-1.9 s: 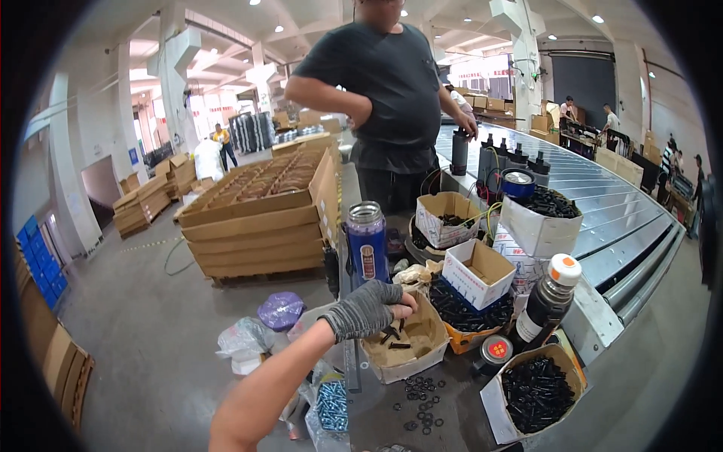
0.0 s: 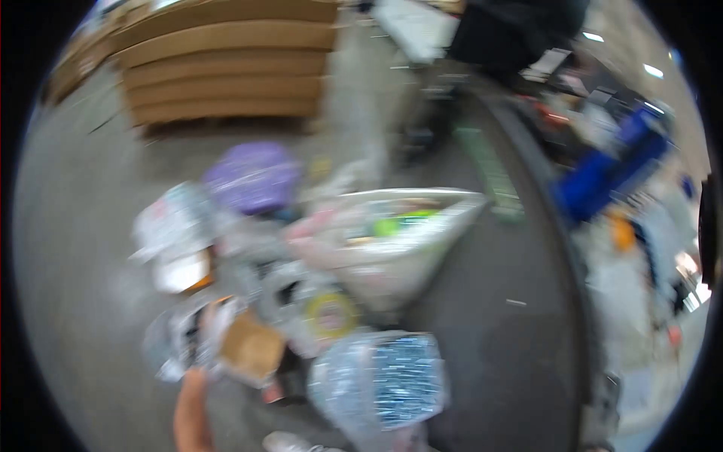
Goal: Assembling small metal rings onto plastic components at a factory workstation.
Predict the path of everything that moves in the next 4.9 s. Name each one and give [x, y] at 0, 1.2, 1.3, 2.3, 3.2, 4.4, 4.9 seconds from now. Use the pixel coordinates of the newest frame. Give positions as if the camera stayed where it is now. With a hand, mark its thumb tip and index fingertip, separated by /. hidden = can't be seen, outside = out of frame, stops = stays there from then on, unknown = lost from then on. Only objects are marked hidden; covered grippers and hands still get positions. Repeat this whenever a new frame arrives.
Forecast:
bunch of black bolts: hidden hidden hidden [614, 445] outside [599, 427] [597, 416]
left hand: [231, 339]/[224, 326] [631, 263]/[617, 250] [628, 264]/[614, 251] [620, 448]/[607, 443] outside [594, 436]/[597, 423] [593, 425]/[593, 411]
right hand: outside outside outside [613, 446]/[617, 437] outside [598, 377]/[602, 363] [620, 377]/[622, 369]

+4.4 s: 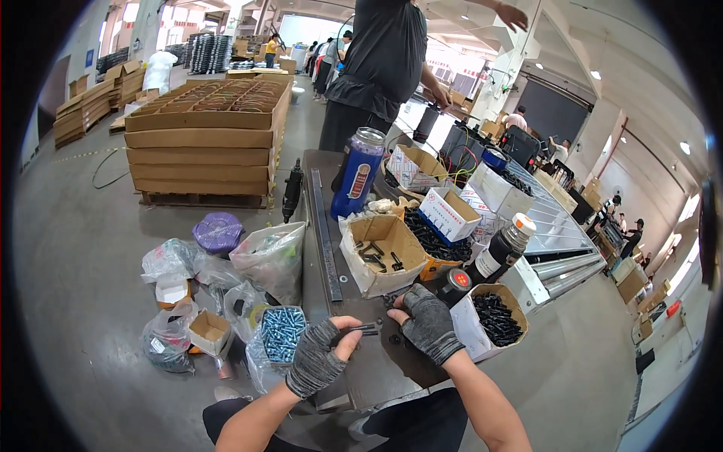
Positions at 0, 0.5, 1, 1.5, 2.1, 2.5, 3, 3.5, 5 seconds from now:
bunch of black bolts: [363, 329] [365, 323] [357, 319] [355, 313] [357, 313] [354, 313] [350, 313] [357, 318] [345, 311]
small dark metal ring: hidden [402, 305] [374, 323] hidden hidden hidden hidden hidden hidden
small dark metal ring: hidden hidden hidden hidden [381, 320] [360, 306] hidden hidden hidden
small dark metal ring: hidden hidden hidden hidden hidden hidden [394, 341] [395, 340] [353, 312]
left hand: [358, 334]/[357, 323] [358, 327]/[356, 317] [354, 322]/[350, 312] [350, 319]/[349, 310] [344, 316]/[346, 308] [346, 320]/[345, 311] [342, 318]/[342, 309] [348, 319]/[349, 311] [339, 314]/[338, 304]
right hand: [393, 313]/[400, 305] [405, 307]/[409, 303] [378, 324]/[377, 321] [373, 311]/[370, 307] [385, 323]/[388, 315] [369, 310]/[368, 305] [392, 317]/[392, 304] [403, 340]/[405, 330] [364, 315]/[363, 311]

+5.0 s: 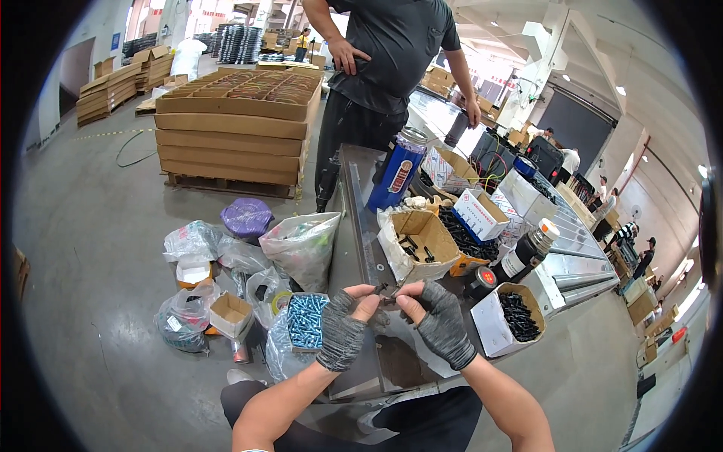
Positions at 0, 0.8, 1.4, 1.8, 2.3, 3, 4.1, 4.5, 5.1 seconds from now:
bunch of black bolts: [383, 296] [368, 296] [414, 338] [566, 318] hidden hidden hidden hidden hidden
left hand: [377, 299]/[374, 290] [367, 305]/[362, 291] [410, 341]/[411, 320] [399, 345]/[404, 338] [389, 344]/[394, 338] [398, 349]/[404, 344] [415, 328]/[416, 319] [356, 268]/[358, 260] [396, 258]/[397, 254]
right hand: [402, 300]/[401, 297] [384, 297]/[382, 287] [443, 343]/[443, 329] [557, 323]/[559, 314] [530, 346]/[529, 337] [520, 356]/[512, 342] [482, 372]/[486, 351] [424, 327]/[427, 306] [416, 330]/[413, 319]

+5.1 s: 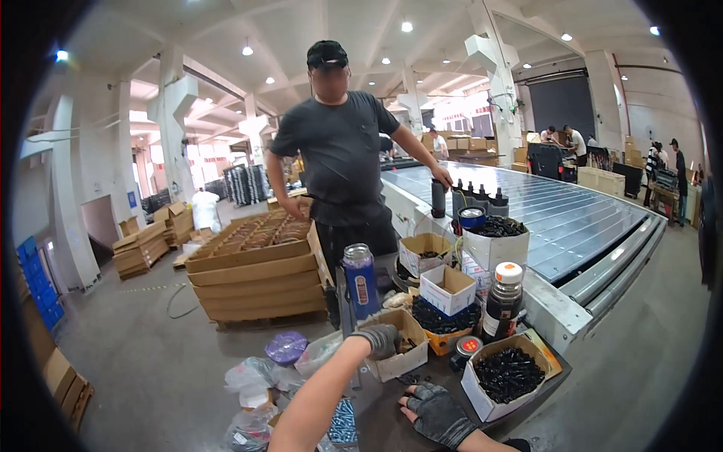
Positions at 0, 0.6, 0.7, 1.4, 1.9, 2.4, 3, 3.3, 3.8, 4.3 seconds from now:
bunch of black bolts: [404, 345] [403, 335] [399, 326] [411, 396] [412, 418] [404, 441] [370, 413] [375, 405] [374, 407] [375, 401]
left hand: [391, 352]/[395, 348] [396, 338]/[395, 333] [396, 333]/[395, 326] [403, 411]/[409, 399] [410, 431]/[408, 408] [399, 447]/[397, 435] [370, 415]/[369, 407] [377, 410]/[375, 402] [374, 408]/[375, 404] [375, 403]/[378, 398]
right hand: [403, 411]/[402, 402] [402, 409]/[403, 399] [403, 406]/[404, 395] [412, 402]/[415, 392] [417, 423]/[417, 415] [408, 445]/[413, 437] [429, 391]/[432, 382] [428, 391]/[433, 386] [422, 394]/[425, 389] [424, 398]/[425, 384]

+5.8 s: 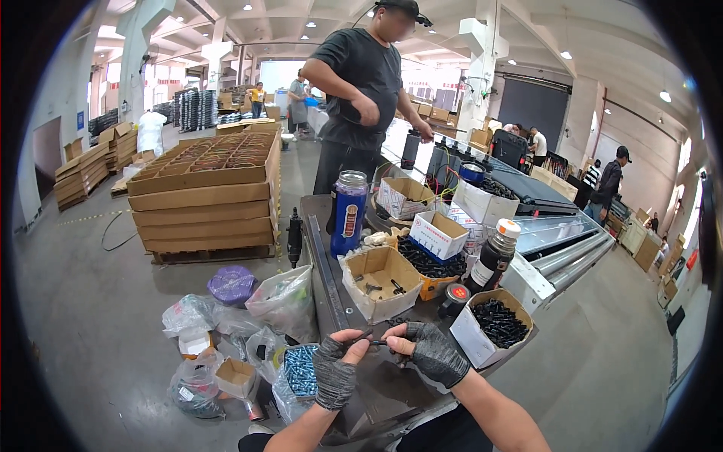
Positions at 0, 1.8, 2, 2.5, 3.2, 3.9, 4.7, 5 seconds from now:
bunch of black bolts: [364, 339] [375, 350] [375, 346] [374, 345] [366, 335] [351, 326] [362, 341] [368, 342]
small dark metal ring: hidden hidden hidden [404, 339] [375, 329] hidden hidden hidden
left hand: [367, 342]/[361, 332] [370, 348]/[370, 334] [372, 348]/[372, 335] [365, 343]/[367, 332] [358, 339]/[361, 328] [340, 332]/[342, 324] [350, 337]/[355, 326] [356, 339]/[361, 328]
right hand: [390, 340]/[384, 341] [385, 341]/[382, 330] [409, 338]/[405, 328] [411, 344]/[412, 335] [384, 335]/[380, 330] [393, 350]/[391, 338] [402, 359]/[403, 350] [401, 364]/[408, 355]

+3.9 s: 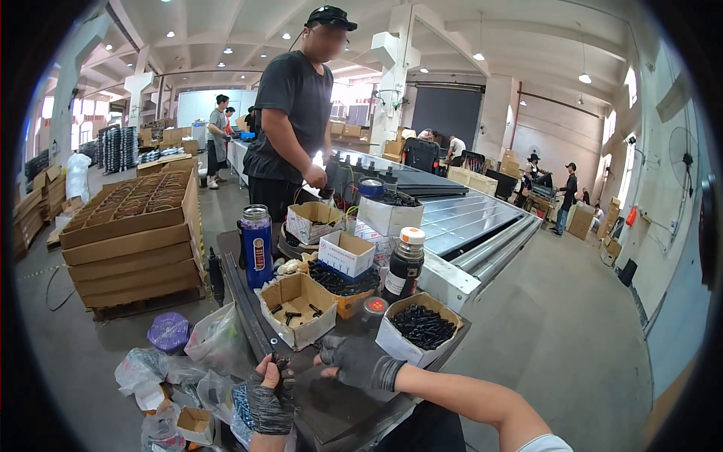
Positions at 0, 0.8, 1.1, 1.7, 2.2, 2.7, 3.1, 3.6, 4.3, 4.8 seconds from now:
bunch of black bolts: [277, 356] [289, 368] [296, 368] [303, 368] [310, 366] [305, 368] [284, 370] [321, 400] hidden hidden
small dark metal ring: hidden hidden hidden [333, 383] [306, 354] hidden hidden hidden hidden hidden
left hand: [267, 363]/[269, 355] [277, 366]/[280, 355] [283, 367]/[286, 356] [288, 367]/[294, 358] [296, 371]/[302, 360] [295, 370]/[301, 359] [283, 373]/[285, 359] [328, 403]/[328, 387] [345, 411]/[349, 402] [345, 410]/[350, 403]
right hand: [321, 371]/[317, 361] [334, 378]/[333, 369] [335, 382]/[339, 373] [334, 386]/[339, 377] [312, 351]/[310, 349] [301, 355]/[299, 352] [291, 369]/[280, 370] [344, 400]/[331, 391] [446, 344]/[430, 330] [444, 357]/[427, 344]

